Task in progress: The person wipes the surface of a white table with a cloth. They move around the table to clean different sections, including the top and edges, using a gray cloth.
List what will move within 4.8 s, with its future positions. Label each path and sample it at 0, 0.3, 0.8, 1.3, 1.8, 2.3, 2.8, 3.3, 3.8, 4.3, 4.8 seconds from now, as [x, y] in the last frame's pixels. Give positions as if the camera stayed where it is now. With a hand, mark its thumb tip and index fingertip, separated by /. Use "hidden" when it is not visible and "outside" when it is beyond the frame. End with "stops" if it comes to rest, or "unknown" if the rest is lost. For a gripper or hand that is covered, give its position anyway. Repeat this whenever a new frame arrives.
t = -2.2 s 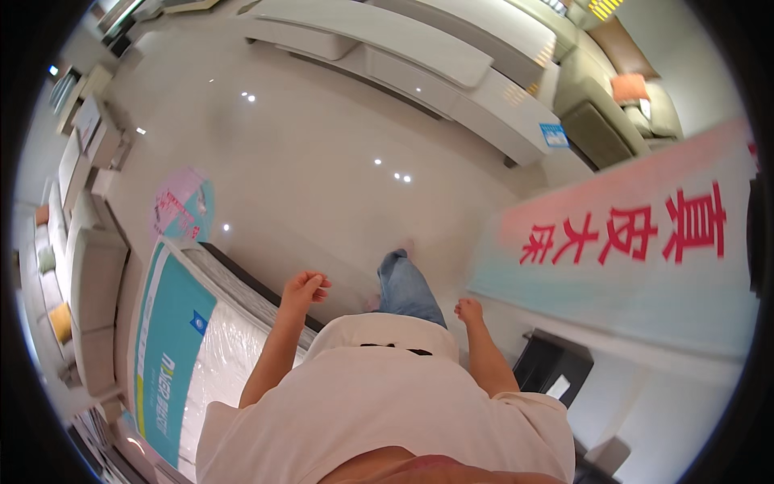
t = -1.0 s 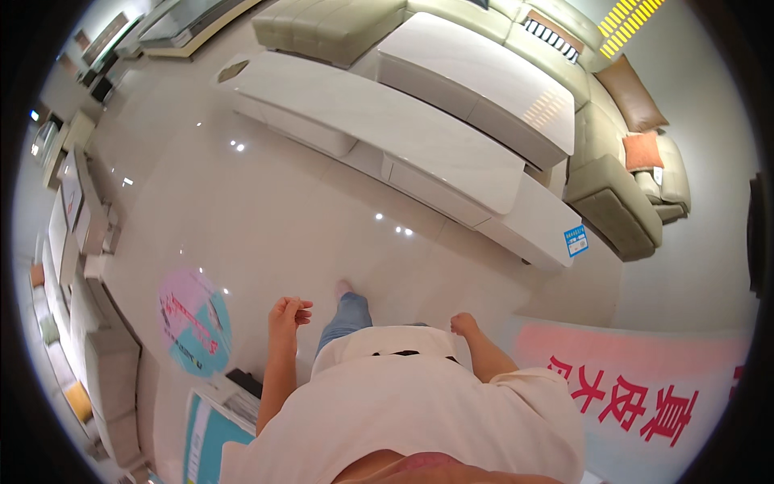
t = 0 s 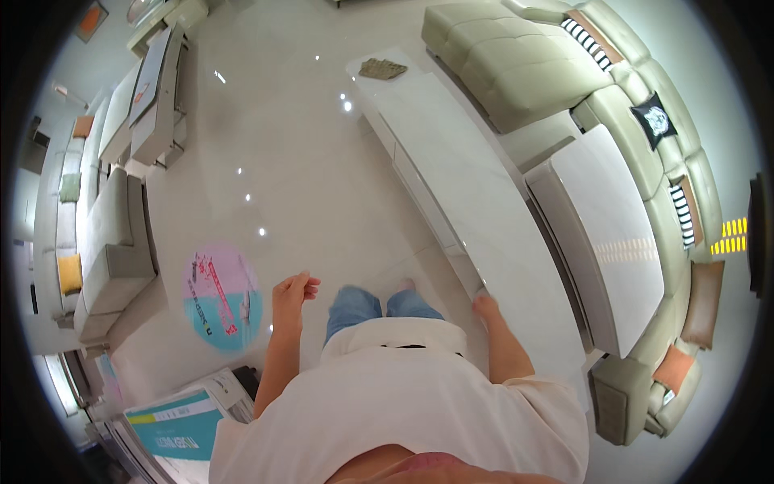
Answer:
gray-brown textured cloth: [382, 69] [382, 69] [382, 69] [382, 69] [362, 80] [361, 59] [349, 42] outside outside outside outside
left hand: [304, 273]/[314, 282] [268, 229]/[277, 237] [218, 143]/[218, 154] [256, 101]/[254, 108] [254, 91]/[251, 97] [236, 67]/[233, 73] [287, 18]/[285, 21] outside outside outside outside
right hand: [475, 298]/[475, 305] [434, 214]/[431, 217] [395, 237]/[397, 240] [379, 103]/[391, 99] [373, 86]/[376, 84] [368, 68]/[373, 70] [363, 44]/[367, 48] outside outside outside outside

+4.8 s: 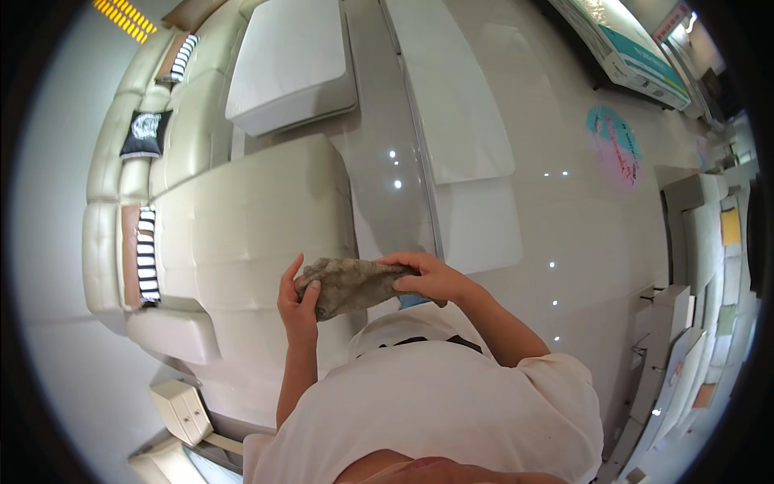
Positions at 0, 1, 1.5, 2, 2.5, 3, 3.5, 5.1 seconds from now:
gray-brown textured cloth: [353, 284] [422, 188] [403, 178] [405, 200] [460, 191] [428, 194] [479, 212] [465, 232]
left hand: [312, 283]/[298, 256] [388, 166]/[411, 156] [391, 148]/[413, 149] [393, 163]/[416, 169] [454, 155]/[480, 159] [452, 161]/[472, 162] [448, 164]/[461, 146] [454, 230]/[469, 223]
right hand: [399, 286]/[376, 266] [445, 215]/[451, 200] [403, 222]/[415, 212] [406, 241]/[421, 230] [450, 245]/[464, 237] [459, 249]/[462, 242] [455, 238]/[470, 243] [454, 236]/[470, 243]

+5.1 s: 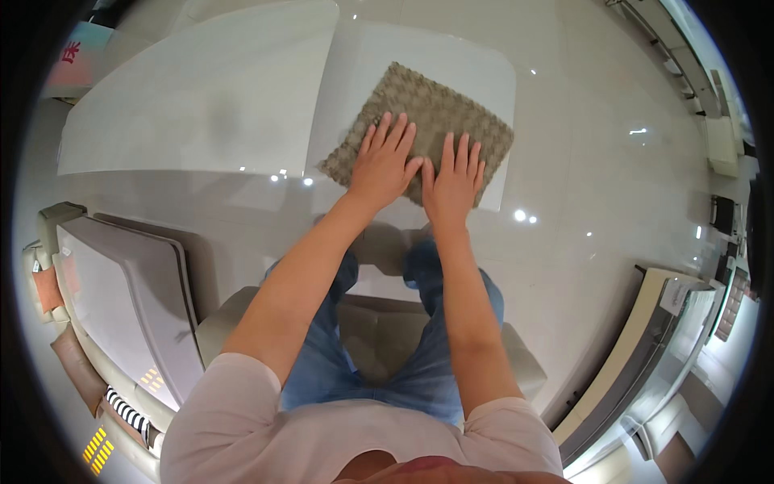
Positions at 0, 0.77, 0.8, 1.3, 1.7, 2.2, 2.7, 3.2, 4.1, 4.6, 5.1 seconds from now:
gray-brown textured cloth: [423, 136] [381, 114] [380, 110] [429, 96] [422, 146] [380, 88] [438, 120] [384, 118] [383, 139] [430, 97] [423, 149]
left hand: [416, 157]/[410, 124] [369, 124]/[343, 99] [367, 116]/[341, 91] [435, 99]/[424, 68] [416, 182]/[404, 143] [370, 91]/[351, 66] [442, 139]/[435, 103] [377, 131]/[352, 102] [379, 178]/[354, 140] [439, 112]/[422, 74] [405, 194]/[397, 156]
right hand: [426, 161]/[450, 136] [361, 92]/[370, 64] [359, 85]/[368, 57] [441, 75]/[464, 56] [425, 142]/[447, 117] [368, 63]/[371, 41] [452, 110]/[476, 91] [369, 95]/[376, 69] [366, 134]/[370, 106] [442, 74]/[461, 55] [420, 153]/[443, 130]

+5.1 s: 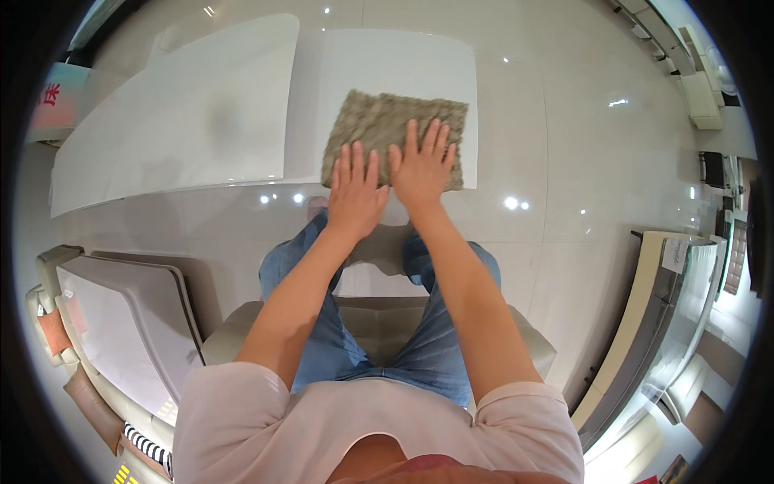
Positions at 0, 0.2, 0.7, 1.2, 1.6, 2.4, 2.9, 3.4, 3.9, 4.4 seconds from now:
gray-brown textured cloth: [397, 142] [368, 136] [405, 91] [358, 125] [336, 89] [382, 138] [390, 96] [388, 137] [359, 96] [408, 132]
left hand: [385, 187]/[372, 151] [355, 166]/[336, 138] [413, 94]/[404, 65] [358, 139]/[331, 111] [348, 95]/[317, 77] [369, 191]/[362, 151] [405, 119]/[386, 85] [389, 200]/[368, 150] [386, 115]/[350, 85] [411, 194]/[396, 144]
right hand: [394, 146]/[413, 121] [354, 133]/[361, 106] [417, 77]/[428, 55] [347, 116]/[344, 92] [324, 62]/[334, 35] [380, 149]/[418, 124] [398, 73]/[423, 49] [389, 142]/[408, 111] [360, 70]/[369, 42] [414, 134]/[436, 108]

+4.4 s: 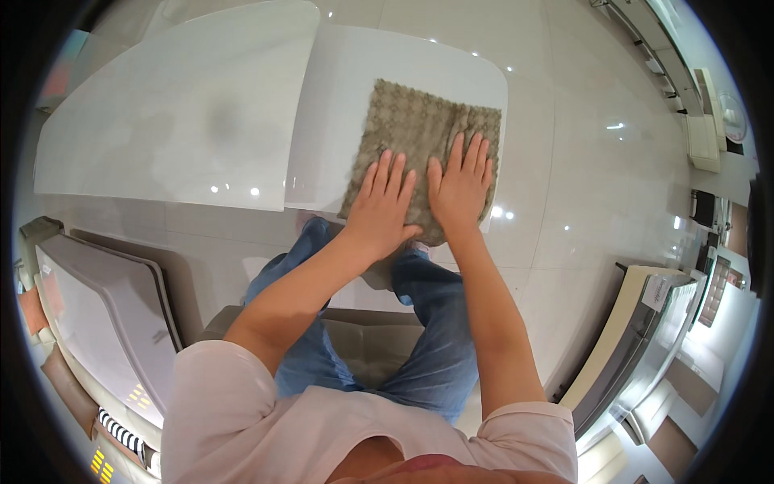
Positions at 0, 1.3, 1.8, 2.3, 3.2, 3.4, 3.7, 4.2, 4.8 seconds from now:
gray-brown textured cloth: [423, 157] [411, 163] [396, 163] [435, 176] [426, 172] [425, 171] [431, 181] [431, 175] [429, 168]
left hand: [418, 225]/[409, 170] [391, 235]/[385, 175] [394, 199]/[386, 144] [418, 202]/[427, 163] [445, 201]/[451, 158] [435, 206]/[451, 165] [402, 209]/[431, 177] [447, 198]/[466, 171] [434, 173]/[424, 134]
right hand: [430, 160]/[457, 135] [405, 174]/[441, 142] [387, 203]/[403, 159] [423, 217]/[463, 181] [454, 182]/[488, 182] [455, 190]/[492, 194] [434, 199]/[470, 211] [461, 181]/[464, 186] [443, 157]/[477, 143]

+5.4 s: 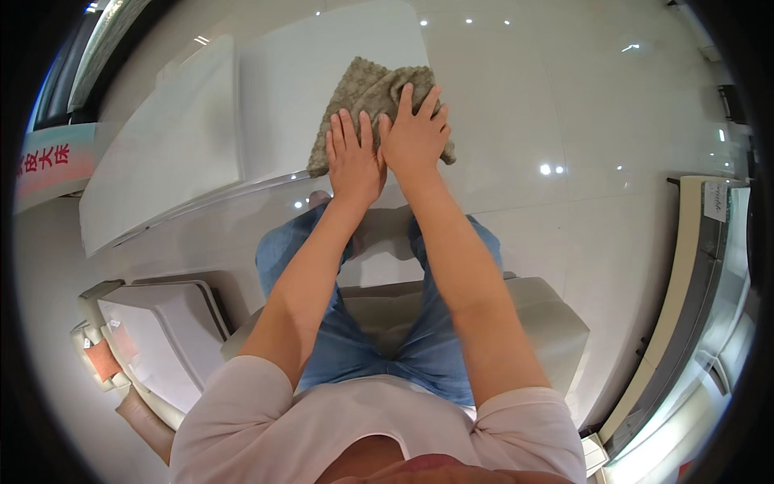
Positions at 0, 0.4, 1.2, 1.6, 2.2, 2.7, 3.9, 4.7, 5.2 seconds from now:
gray-brown textured cloth: [380, 116] [378, 99] [387, 55] [400, 119] [413, 115] [419, 92] [418, 97] [361, 99] [310, 106]
left hand: [382, 143]/[362, 112] [407, 86]/[391, 57] [431, 38]/[424, 26] [439, 108]/[425, 104] [435, 105]/[411, 89] [432, 86]/[409, 70] [389, 107]/[430, 65] [355, 151]/[317, 101] [285, 125]/[257, 120]
right hand: [389, 115]/[416, 84] [408, 62]/[425, 64] [416, 38]/[402, 44] [419, 111]/[411, 107] [416, 108]/[416, 103] [421, 89]/[411, 89] [399, 165]/[429, 108] [379, 156]/[373, 103] [280, 115]/[271, 94]

